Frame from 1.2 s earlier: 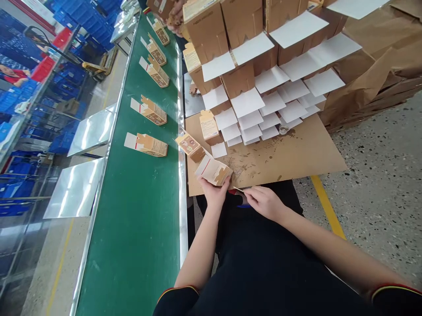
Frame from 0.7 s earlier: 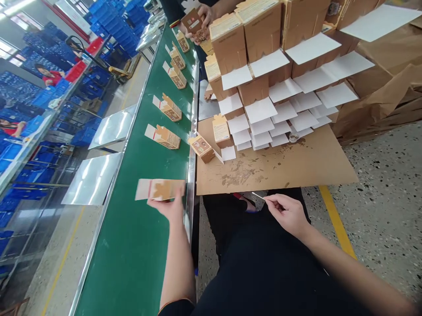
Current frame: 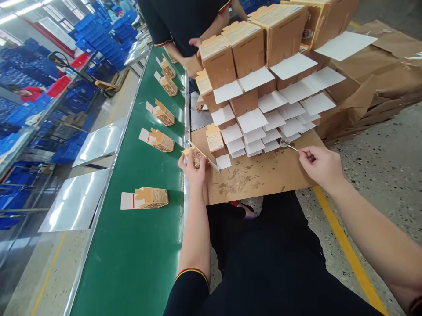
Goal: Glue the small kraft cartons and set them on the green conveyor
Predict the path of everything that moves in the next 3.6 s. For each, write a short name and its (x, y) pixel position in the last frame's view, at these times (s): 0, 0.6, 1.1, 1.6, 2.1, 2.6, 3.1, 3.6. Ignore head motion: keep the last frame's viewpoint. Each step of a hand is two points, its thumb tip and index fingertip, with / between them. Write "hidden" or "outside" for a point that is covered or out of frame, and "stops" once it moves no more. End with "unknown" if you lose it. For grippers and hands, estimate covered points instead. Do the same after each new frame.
thin glue applicator stick: (294, 148) (288, 143) (294, 147) (291, 147) (295, 145) (289, 144) (283, 154) (242, 185)
small kraft carton: (196, 157) (210, 177) (233, 184) (255, 184) (266, 190) (207, 185) (201, 182) (209, 179)
left hand: (203, 159)/(192, 152) (201, 181)/(199, 175) (204, 186)/(196, 182) (252, 190)/(246, 179) (255, 197)/(256, 185) (202, 191)/(193, 184) (210, 184)/(194, 175) (220, 178)/(201, 176)
right hand: (300, 154)/(298, 156) (295, 146)/(296, 151) (301, 153)/(297, 153) (297, 153)/(293, 154) (300, 149)/(297, 151) (296, 148)/(295, 152) (288, 160)/(283, 160) (246, 189)/(245, 195)

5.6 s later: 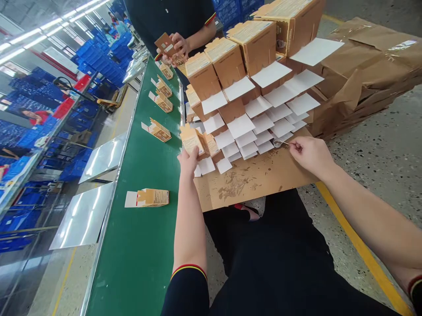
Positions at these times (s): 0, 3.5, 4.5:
thin glue applicator stick: (284, 143) (283, 143) (238, 195)
small kraft carton: (191, 140) (157, 157) (157, 157)
right hand: (288, 145)/(292, 151) (285, 143)/(290, 149) (242, 196)/(245, 203)

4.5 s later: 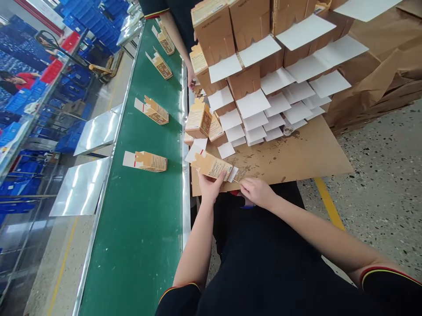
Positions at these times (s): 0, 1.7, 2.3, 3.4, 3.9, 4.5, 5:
thin glue applicator stick: (237, 182) (290, 144) (277, 147) (273, 172) (285, 153) (290, 131) (246, 177)
small kraft carton: (211, 165) (160, 127) stops
small kraft carton: (199, 118) hidden (215, 158) (216, 172) (152, 144) stops
small kraft carton: hidden hidden hidden (195, 128) (195, 128) (188, 129) (209, 161)
right hand: (241, 183)/(243, 191) (295, 151)/(292, 153) (282, 153)/(279, 156) (281, 176)/(278, 181) (290, 157)/(286, 159) (292, 131)/(296, 139) (253, 179)/(251, 185)

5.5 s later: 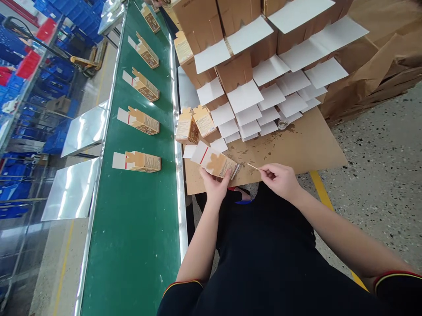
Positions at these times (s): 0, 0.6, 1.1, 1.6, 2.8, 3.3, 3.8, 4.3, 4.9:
thin glue applicator stick: (255, 167) (266, 165) (271, 162) (284, 156) (233, 178) (259, 176) (259, 175) (252, 172) (298, 159)
small kraft carton: (218, 164) (193, 172) (134, 116) stops
small kraft carton: hidden hidden (190, 103) (186, 113) (202, 162) (214, 170) (151, 188) (146, 182) (141, 166)
left hand: (230, 169)/(209, 162) (204, 173)/(180, 172) (150, 198)/(126, 208) (183, 125)/(180, 127) (216, 167)/(200, 160) (230, 175)/(214, 168) (175, 179)/(150, 182) (165, 177)/(141, 180) (156, 134)/(160, 138)
right hand: (260, 171)/(258, 176) (274, 169)/(271, 173) (278, 167)/(276, 169) (291, 162)/(289, 163) (238, 178)/(239, 186) (266, 178)/(265, 185) (266, 178)/(264, 182) (258, 173)/(258, 177) (305, 165)/(302, 165)

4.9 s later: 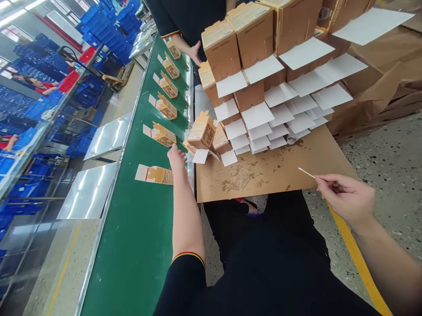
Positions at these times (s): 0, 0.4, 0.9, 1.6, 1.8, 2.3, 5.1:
thin glue applicator stick: (307, 173) (305, 157) (296, 140) (256, 183) (269, 183) (273, 185) (259, 197)
small kraft carton: (201, 132) (197, 129) (213, 171) (219, 174) (224, 177) (170, 190) (165, 150)
small kraft carton: (199, 148) (199, 148) (199, 148) (199, 148) (199, 148) (199, 148) (218, 182)
left hand: (172, 144)/(175, 147) (192, 132)/(192, 138) (221, 178)/(210, 169) (233, 182)/(215, 171) (236, 185)/(219, 174) (186, 186)/(165, 187) (230, 188)/(217, 179)
right hand: (315, 179)/(312, 179) (313, 163)/(309, 163) (298, 149)/(295, 152) (263, 186)/(261, 193) (275, 187)/(272, 191) (281, 188)/(278, 192) (266, 200)/(264, 206)

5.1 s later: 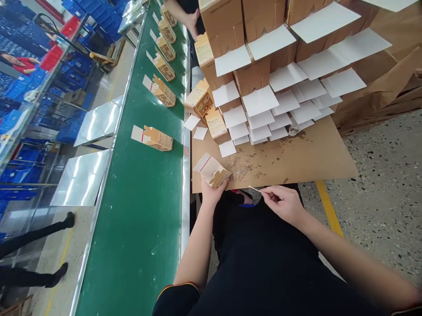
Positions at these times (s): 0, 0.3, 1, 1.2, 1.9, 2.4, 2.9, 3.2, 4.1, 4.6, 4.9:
thin glue applicator stick: (256, 189) (256, 189) (264, 180) (294, 175) (309, 149) (297, 131) (298, 152) (238, 179) (268, 180) (283, 169) (279, 168)
small kraft carton: (214, 172) (195, 174) (143, 182) (151, 148) stops
small kraft carton: (200, 98) (200, 98) (200, 98) (200, 98) (188, 99) (202, 170) (191, 173) (204, 164) (186, 174) (145, 179) (145, 179)
left hand: (227, 179)/(214, 170) (210, 175)/(196, 169) (167, 178)/(144, 180) (162, 188)/(138, 196) (191, 122)/(178, 112) (200, 180)/(183, 164) (195, 173)/(190, 159) (212, 165)/(202, 155) (199, 173)/(173, 171) (135, 185)/(111, 188) (189, 97)/(185, 96)
right hand: (263, 192)/(260, 197) (263, 192)/(261, 198) (270, 183)/(269, 187) (302, 182)/(299, 182) (316, 154)/(311, 157) (305, 133)/(302, 139) (303, 158)/(298, 157) (244, 180)/(243, 187) (274, 183)/(272, 187) (287, 173)/(286, 175) (285, 171)/(283, 173)

